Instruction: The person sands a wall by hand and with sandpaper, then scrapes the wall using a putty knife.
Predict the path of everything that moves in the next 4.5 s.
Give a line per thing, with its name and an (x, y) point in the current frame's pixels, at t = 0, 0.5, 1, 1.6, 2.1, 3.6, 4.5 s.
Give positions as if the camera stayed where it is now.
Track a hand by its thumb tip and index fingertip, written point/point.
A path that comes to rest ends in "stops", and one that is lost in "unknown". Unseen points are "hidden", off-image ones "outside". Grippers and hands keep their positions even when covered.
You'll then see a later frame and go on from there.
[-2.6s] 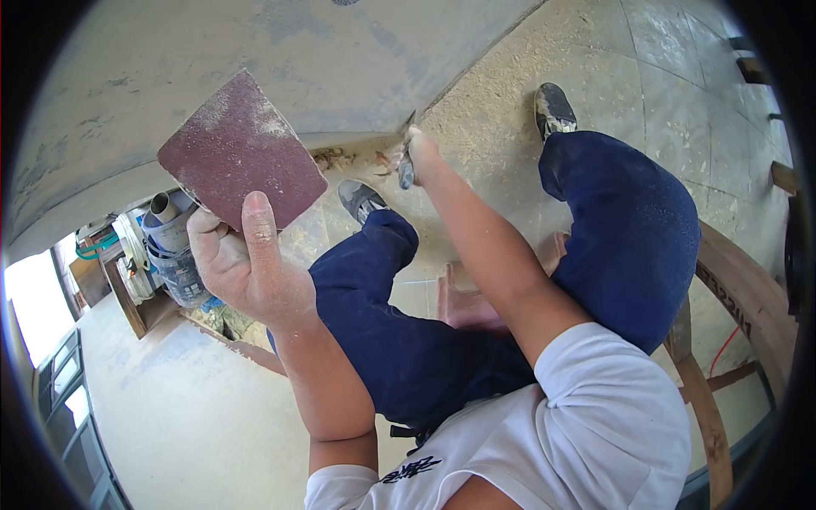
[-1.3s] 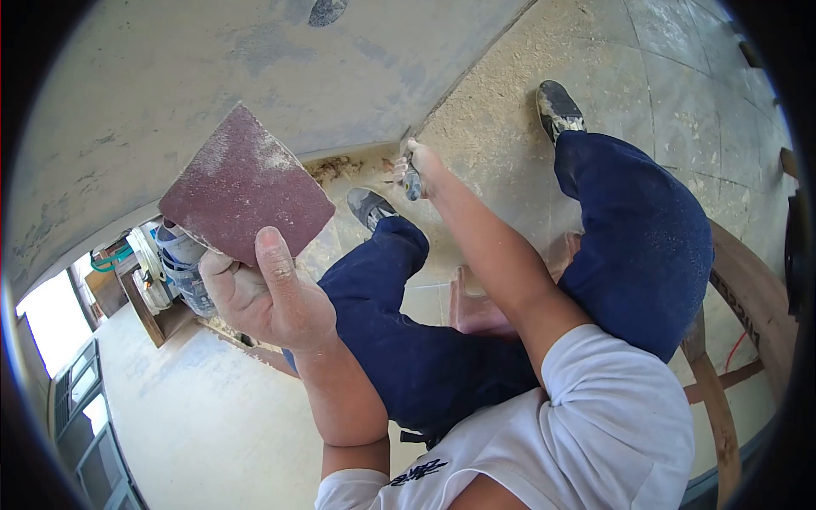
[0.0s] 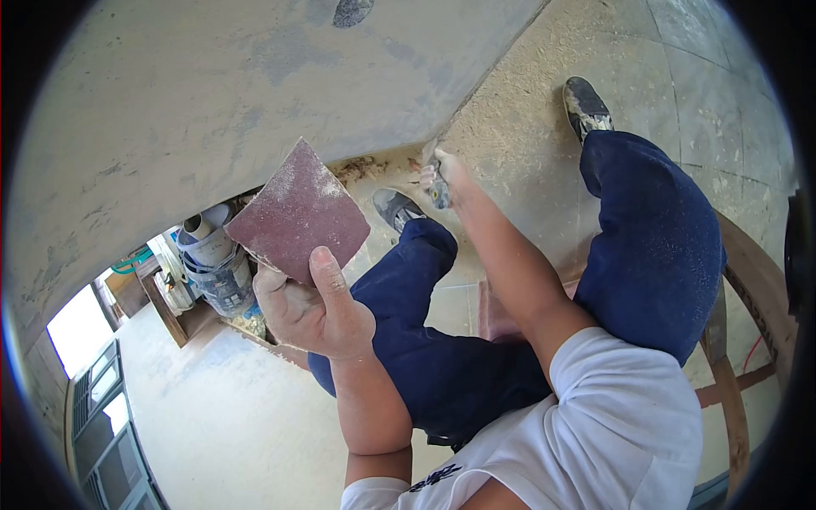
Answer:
maroon sandpaper sheet: (298, 213) (301, 199) (296, 195) (311, 182) (307, 193) (312, 179) (344, 171)
putty knife: (435, 173) (417, 179) (411, 197) (419, 178) (428, 179) (442, 179) (466, 179)
left hand: (307, 254)/(293, 256) (316, 249)/(298, 242) (306, 235)/(291, 234) (323, 223)/(307, 226) (319, 235)/(303, 233) (324, 222)/(308, 225) (352, 216)/(336, 217)
right hand: (435, 149)/(430, 160) (421, 149)/(412, 160) (407, 170)/(400, 179) (425, 148)/(416, 150) (428, 148)/(422, 160) (434, 158)/(430, 170) (463, 143)/(471, 128)

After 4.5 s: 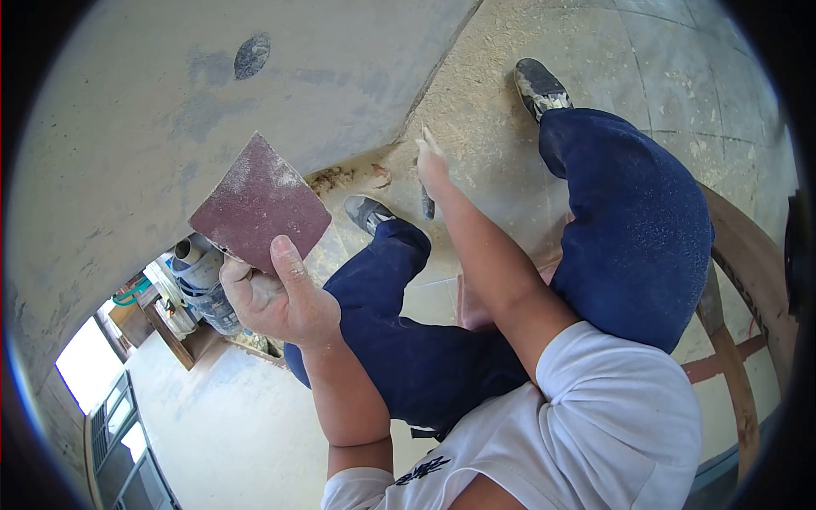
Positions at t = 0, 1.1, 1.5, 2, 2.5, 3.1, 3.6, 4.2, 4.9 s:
maroon sandpaper sheet: (260, 205) (244, 211) (253, 211) (252, 204) (264, 195) (271, 185) (285, 182) (292, 173) (291, 160)
putty knife: (425, 177) (428, 124) (426, 120) (420, 113) (421, 119) (433, 89) (449, 78) (445, 79) (448, 69)
left hand: (271, 241)/(259, 244) (261, 244)/(247, 243) (265, 249)/(250, 248) (268, 241)/(252, 241) (273, 232)/(259, 230) (282, 226)/(265, 222) (299, 217)/(279, 211) (310, 214)/(285, 201) (305, 201)/(280, 192)
right hand: (417, 142)/(425, 127) (418, 89)/(421, 79) (419, 85)/(423, 76) (420, 72)/(423, 65) (420, 82)/(420, 75) (431, 55)/(431, 50) (443, 37)/(438, 46) (443, 41)/(444, 35) (449, 32)/(451, 27)

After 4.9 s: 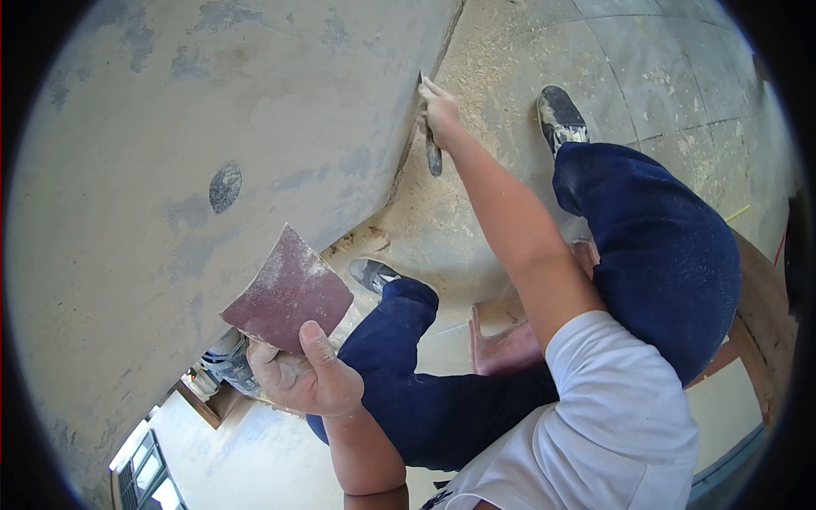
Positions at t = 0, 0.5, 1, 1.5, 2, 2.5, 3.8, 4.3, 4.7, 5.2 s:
maroon sandpaper sheet: (288, 292) (299, 296) (310, 287) (302, 285) (300, 281) (318, 273) (317, 277) (319, 298) (311, 300) (293, 280)
putty knife: (427, 125) (415, 145) (419, 138) (424, 112) (409, 112) (406, 108) (416, 66) (430, 21) (433, 23) outside
left hand: (309, 330)/(285, 324) (311, 331)/(294, 324) (318, 318)/(301, 314) (318, 318)/(306, 320) (317, 313)/(304, 311) (329, 302)/(316, 305) (328, 306)/(316, 312) (331, 330)/(316, 338) (323, 332)/(309, 343) (304, 312)/(298, 322)
right hand: (421, 87)/(423, 78) (401, 100)/(405, 84) (406, 97)/(409, 79) (414, 70)/(419, 60) (383, 64)/(391, 40) (385, 60)/(391, 41) (407, 9)/(413, 1) outside outside outside

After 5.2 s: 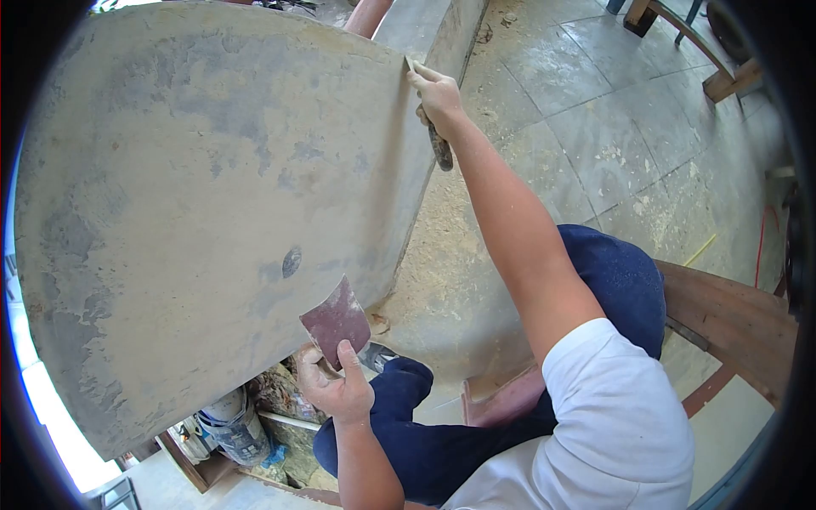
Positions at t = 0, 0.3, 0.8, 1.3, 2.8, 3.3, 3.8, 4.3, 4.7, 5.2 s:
maroon sandpaper sheet: (335, 321) (343, 312) (355, 305) (348, 307) (336, 341) (332, 343) (319, 344) (311, 362) (310, 351) (299, 357)
putty knife: (428, 119) (424, 135) (435, 131) (430, 119) (395, 115) (386, 107) (361, 142) (347, 129) (292, 100) (229, 77)
left hand: (341, 342)/(336, 349) (351, 329)/(344, 335) (357, 328)/(347, 333) (355, 324)/(349, 329) (338, 362)/(331, 373) (337, 362)/(331, 370) (325, 362)/(317, 371) (318, 380)/(309, 385) (321, 370)/(313, 375) (311, 374)/(306, 375)
right hand: (408, 73)/(410, 65) (407, 90)/(410, 80) (420, 90)/(420, 86) (414, 84)/(417, 71) (360, 67)/(365, 51) (345, 57)/(353, 38) (305, 85)/(315, 53) (286, 57)/(294, 34) (202, 49)/(230, 4) (114, 41)/(144, 7)

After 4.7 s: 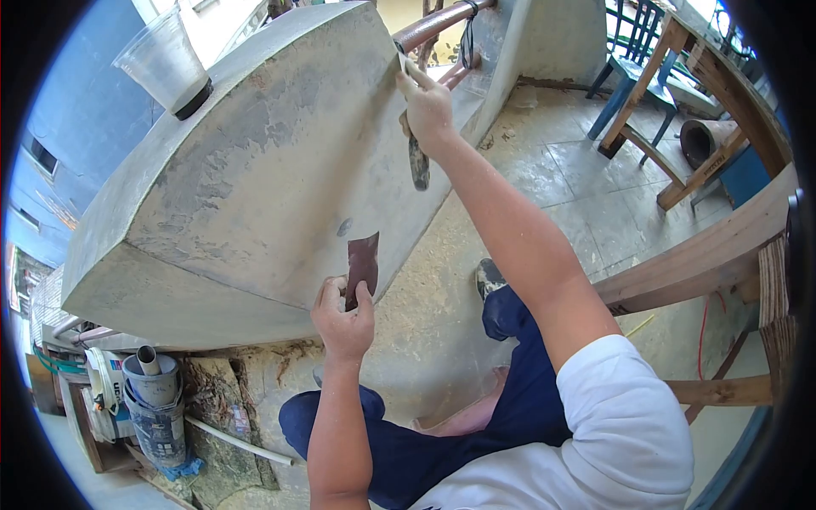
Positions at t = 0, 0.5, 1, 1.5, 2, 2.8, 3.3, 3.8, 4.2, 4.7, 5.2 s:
maroon sandpaper sheet: (362, 266) (349, 272) (336, 295) (322, 322) (344, 300) (352, 285) (374, 272) (375, 269) (382, 268) (387, 267) (379, 268)
putty knife: (412, 127) (409, 100) (446, 387) (418, 345) (406, 270) (389, 253) (411, 262) (407, 273) stops
left hand: (362, 285)/(353, 289) (350, 290)/(344, 291) (336, 307)/(327, 308) (323, 340)/(317, 338) (346, 318)/(342, 318) (353, 304)/(348, 303) (374, 289)/(368, 291) (376, 286)/(371, 284) (380, 282)/(377, 279) (385, 281)/(383, 278) (379, 280)/(374, 280)
right hand: (394, 78)/(403, 63) (386, 41)/(386, 33) (434, 362)/(436, 367) (413, 340)/(412, 332) (408, 260)/(404, 256) (389, 259)/(392, 245) (413, 255)/(411, 249) (409, 267)/(406, 263) stops

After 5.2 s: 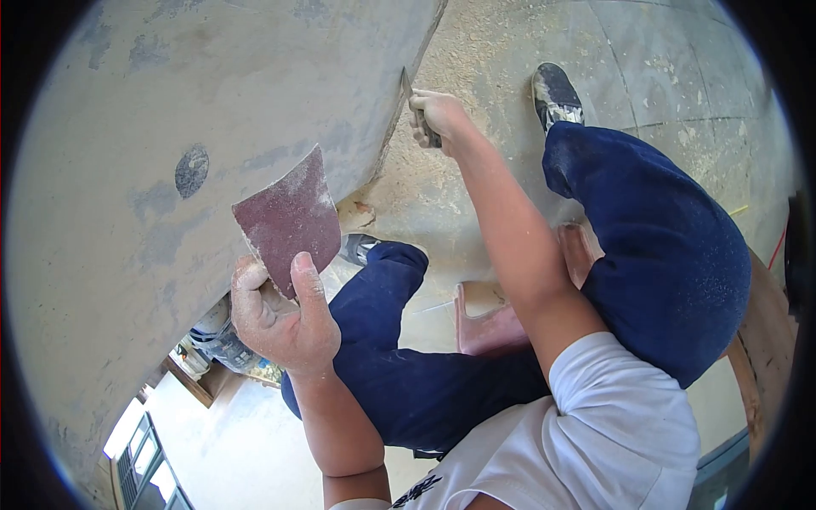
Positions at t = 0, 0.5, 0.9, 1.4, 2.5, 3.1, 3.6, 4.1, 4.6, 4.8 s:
maroon sandpaper sheet: (289, 221) (298, 222) (298, 217) (298, 210) (197, 284) (201, 277) (180, 305) (192, 318) (188, 313) (187, 303)
putty knife: (417, 111) (423, 95) (425, 95) (409, 129) (321, 197) (336, 179) (309, 199) (303, 205) (328, 167) (337, 169)
left hand: (294, 253)/(283, 265) (302, 260)/(289, 261) (303, 252)/(291, 259) (308, 245)/(298, 251) (218, 312)/(203, 316) (222, 305)/(210, 305) (205, 329)/(193, 330) (210, 341)/(202, 342) (212, 336)/(201, 336) (210, 326)/(202, 326)
right hand: (416, 101)/(407, 93) (419, 85)/(416, 90) (423, 88)/(419, 90) (405, 119)/(399, 122) (320, 193)/(335, 159) (324, 181)/(334, 157) (305, 204)/(316, 161) (297, 197)/(312, 157) (312, 178)/(325, 150) (321, 174)/(330, 146)

